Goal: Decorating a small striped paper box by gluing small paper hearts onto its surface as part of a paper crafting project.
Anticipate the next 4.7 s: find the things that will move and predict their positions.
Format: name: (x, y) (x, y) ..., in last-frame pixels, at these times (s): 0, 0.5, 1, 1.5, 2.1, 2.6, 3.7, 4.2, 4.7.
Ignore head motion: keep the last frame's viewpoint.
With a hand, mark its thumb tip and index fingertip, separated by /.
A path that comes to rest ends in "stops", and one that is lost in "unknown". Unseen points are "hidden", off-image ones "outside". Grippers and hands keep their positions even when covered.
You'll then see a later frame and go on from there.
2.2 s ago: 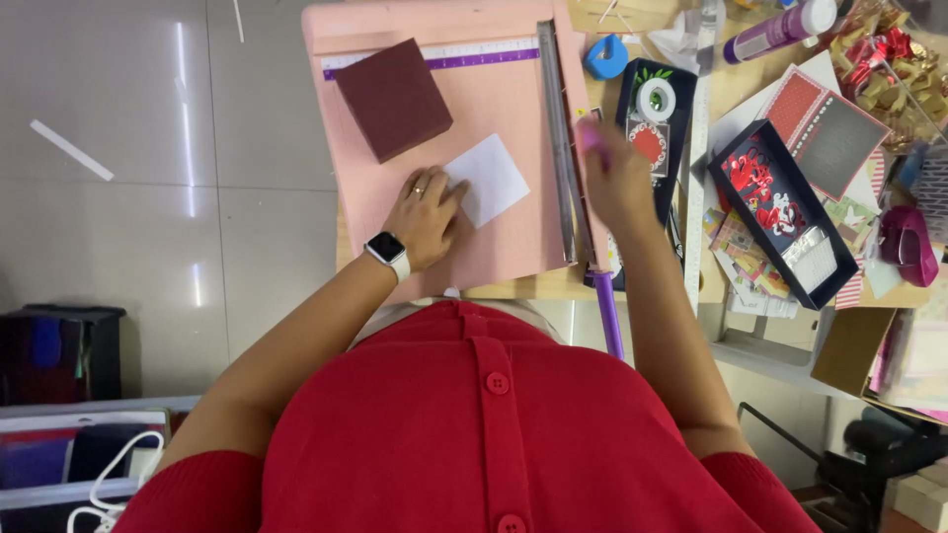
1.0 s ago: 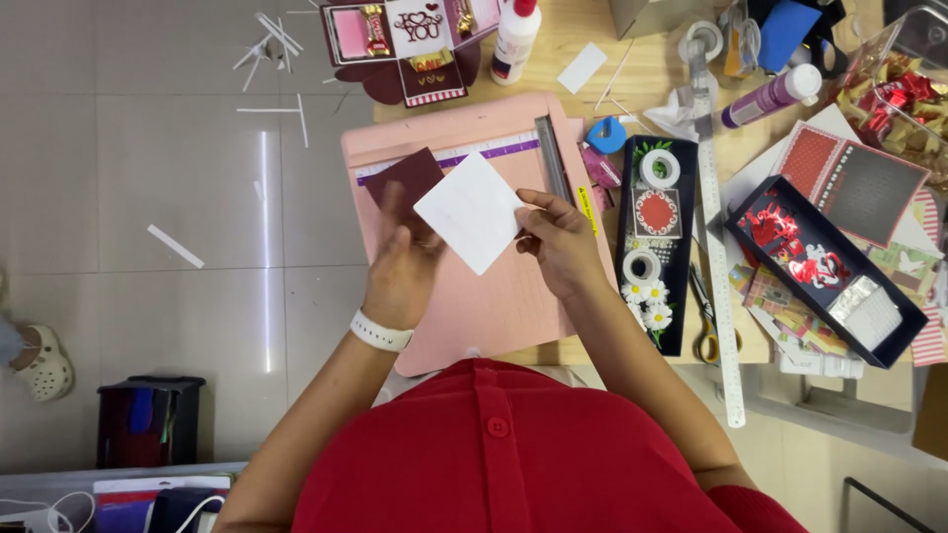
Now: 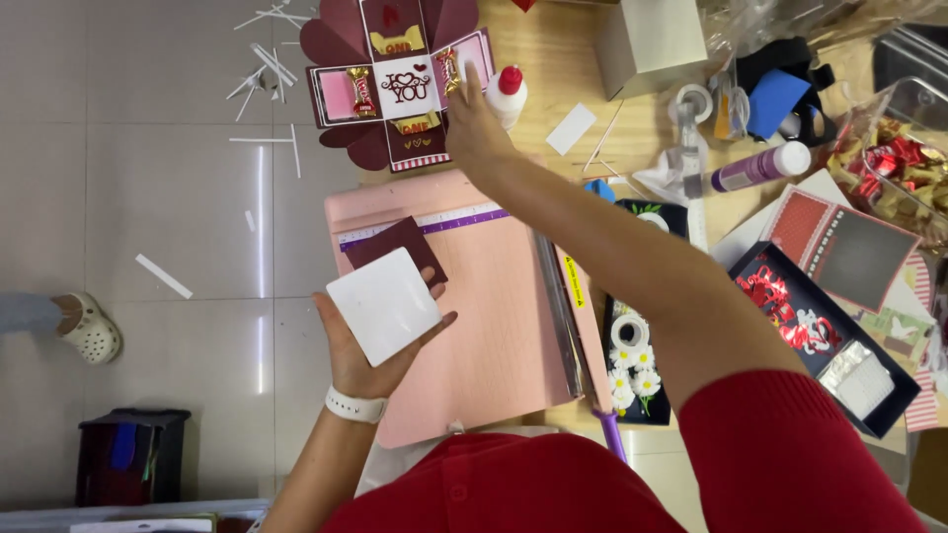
red-striped paper square with white back: (384, 305) (355, 327) (365, 391) (369, 453) (355, 459) (339, 462) (336, 453) (334, 449) (329, 437)
white glue bottle with red cap: (505, 99) (564, 91) (517, 395) (293, 480) (252, 507) (234, 517) (220, 467) (198, 501) (329, 428)
left hand: (312, 293)/(405, 256) (271, 328)/(379, 276) (262, 388)/(400, 331) (252, 454)/(389, 375) (234, 458)/(358, 381) (215, 464)/(342, 372) (214, 453)/(343, 365) (211, 452)/(336, 359) (216, 422)/(345, 373)
right hand: (497, 156)/(472, 131) (569, 124)/(579, 95) (506, 439)/(513, 312) (180, 520)/(241, 429) outside/(202, 451) outside/(190, 479) (121, 508)/(181, 426) outside/(158, 444) (252, 434)/(300, 383)

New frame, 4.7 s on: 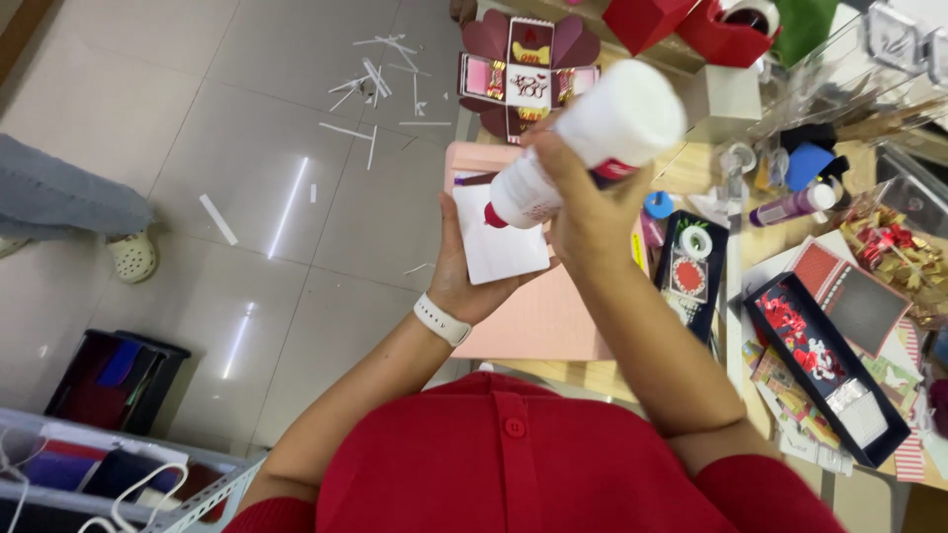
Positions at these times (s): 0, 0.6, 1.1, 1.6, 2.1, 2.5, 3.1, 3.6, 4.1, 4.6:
red-striped paper square with white back: (501, 232) (511, 227) (506, 224) (503, 223) (491, 216) (492, 212) (491, 210) (495, 207) (507, 208) (510, 211)
white glue bottle with red cap: (585, 145) (570, 95) (553, 92) (551, 105) (567, 173) (574, 199) (597, 190) (627, 181) (634, 154) (633, 112)
left hand: (434, 186)/(527, 188) (441, 188)/(529, 170) (438, 184)/(528, 166) (436, 183)/(522, 164) (431, 170)/(523, 171) (429, 169)/(527, 169) (430, 166)/(524, 164) (430, 164)/(525, 166) (441, 162)/(534, 164) (453, 173)/(538, 169)
right hand: (528, 142)/(585, 103) (532, 94)/(563, 68) (509, 93)/(537, 69) (514, 112)/(547, 81) (521, 177)/(562, 120) (533, 206)/(555, 156) (554, 189)/(590, 147) (587, 180)/(627, 138) (587, 153)/(640, 116) (601, 101)/(637, 85)

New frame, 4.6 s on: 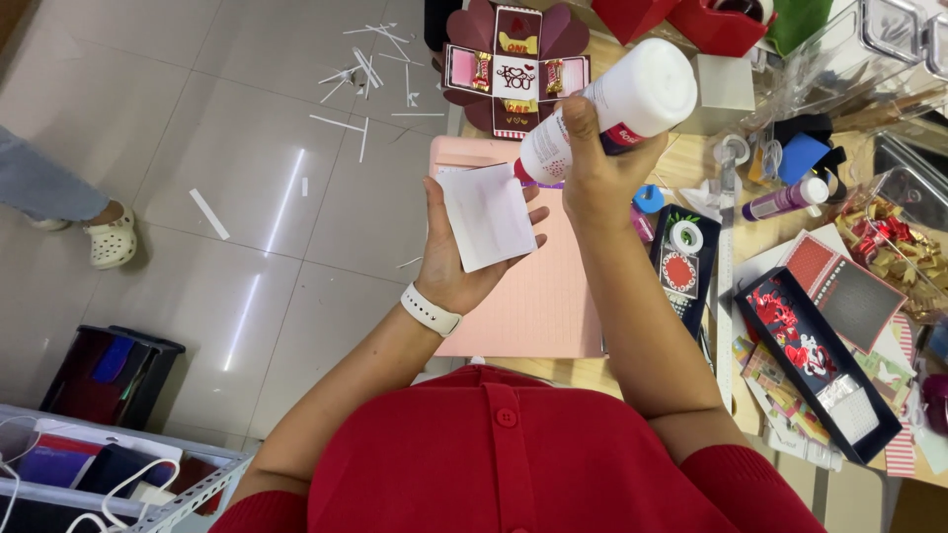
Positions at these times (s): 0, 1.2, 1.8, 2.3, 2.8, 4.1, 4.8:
red-striped paper square with white back: (486, 216) (473, 210) (467, 209) (474, 218) (488, 216) (469, 202) (488, 189)
white glue bottle with red cap: (607, 113) (552, 142) (563, 175) (575, 134) (629, 132) (647, 140) (653, 94)
left hand: (424, 179)/(516, 171) (408, 162)/(498, 160) (401, 162)/(495, 159) (411, 176)/(501, 168) (426, 173)/(516, 167) (420, 164)/(486, 160) (456, 151)/(495, 158)
right hand: (572, 102)/(612, 84) (521, 145)/(579, 103) (556, 166)/(569, 135) (553, 133)/(584, 113) (608, 129)/(633, 104) (663, 125)/(644, 129) (659, 112)/(636, 110)

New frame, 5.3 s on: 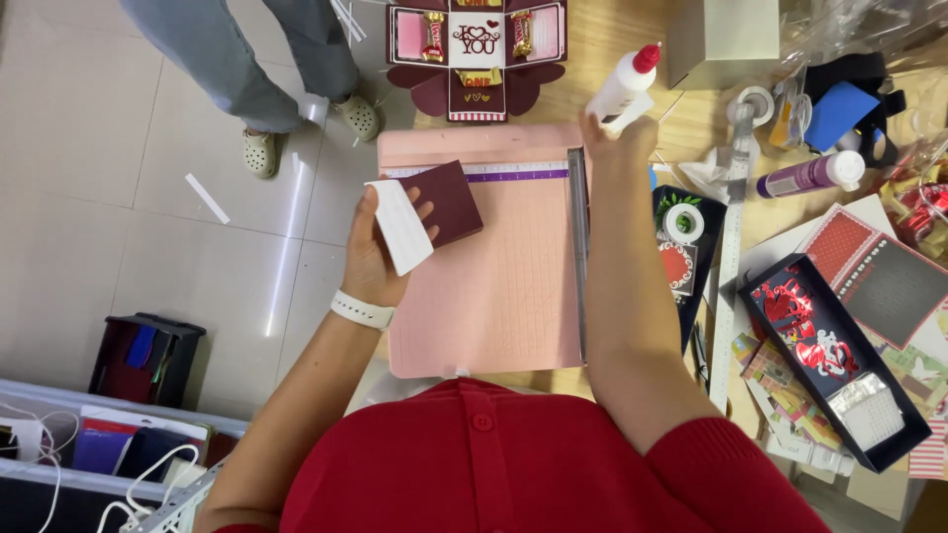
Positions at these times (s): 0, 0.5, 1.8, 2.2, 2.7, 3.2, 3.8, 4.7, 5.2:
red-striped paper square with white back: (400, 225) (397, 213) (521, 289) (494, 285) stops
maroon square box lid: (446, 203) (446, 203) (478, 287) (485, 286) stops
left hand: (369, 191)/(390, 181) (421, 204)/(354, 191) (471, 345)/(447, 247) (457, 288)/(446, 258) (463, 290)/(449, 259) (463, 290)/(450, 260) (462, 289)/(450, 258) (462, 289)/(468, 260) (471, 315)/(462, 249)
right hand: (635, 112)/(626, 97) (437, 252)/(439, 247) (557, 308)/(556, 310) (526, 298)/(525, 302) (525, 295)/(524, 299) (526, 296)/(526, 301) (525, 298)/(532, 297) (523, 298)/(532, 294) (462, 312)/(479, 265)

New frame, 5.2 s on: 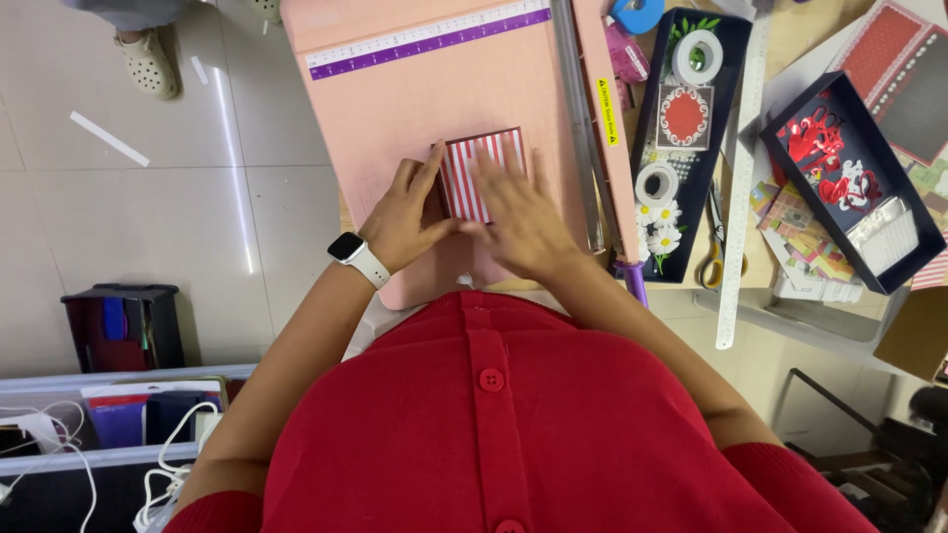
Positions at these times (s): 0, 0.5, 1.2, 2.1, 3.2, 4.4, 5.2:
solid red paper heart: hidden hidden hidden hidden hidden (801, 207) (800, 172)
left hand: (468, 224)/(441, 143) (469, 229)/(439, 143) (472, 236)/(442, 145) (457, 248)/(436, 144) (523, 198)/(520, 191) (669, 231)/(676, 220) (803, 169)/(807, 162)
right hand: (458, 222)/(466, 161) (489, 215)/(504, 144) (491, 266)/(506, 205) (442, 254)/(455, 191) (839, 235)/(843, 231) (813, 211)/(818, 209) (861, 202)/(860, 199)

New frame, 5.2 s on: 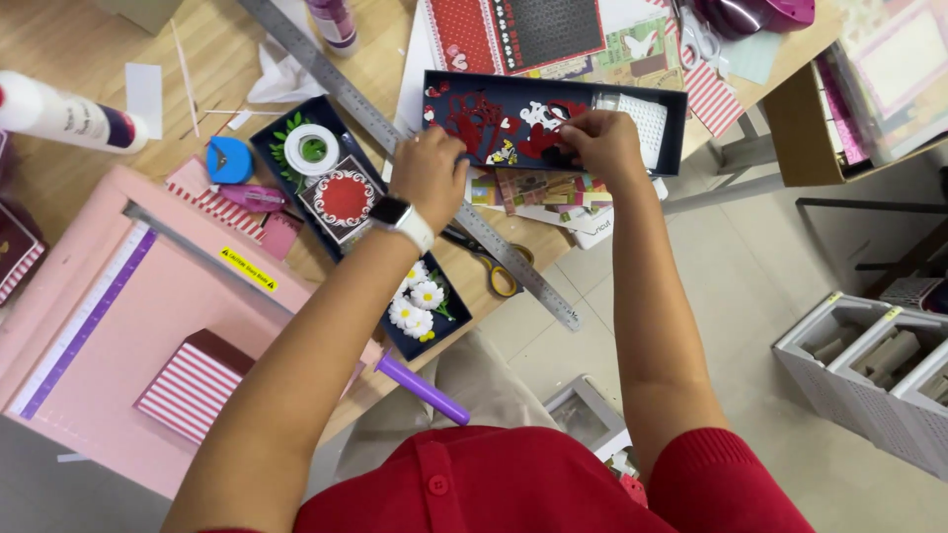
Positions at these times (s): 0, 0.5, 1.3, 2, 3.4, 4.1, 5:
solid red paper heart: (470, 163) (470, 138) (232, 294) (183, 412) (170, 416) (177, 412) (149, 450)
thin red outline heart: (561, 136) (616, 150) (452, 215) (205, 391) (202, 390) (206, 389) (183, 417)
left hand: (467, 161)/(465, 152) (466, 150)/(466, 132) (223, 293)/(207, 283) (177, 403)/(169, 402) (181, 419)/(152, 414) (190, 414)/(160, 412) (171, 450)/(148, 450)
right hand: (563, 132)/(563, 126) (628, 146)/(626, 139) (456, 218)/(459, 196) (197, 388)/(199, 377) (204, 382)/(203, 372) (207, 379)/(208, 369) (165, 413)/(181, 408)

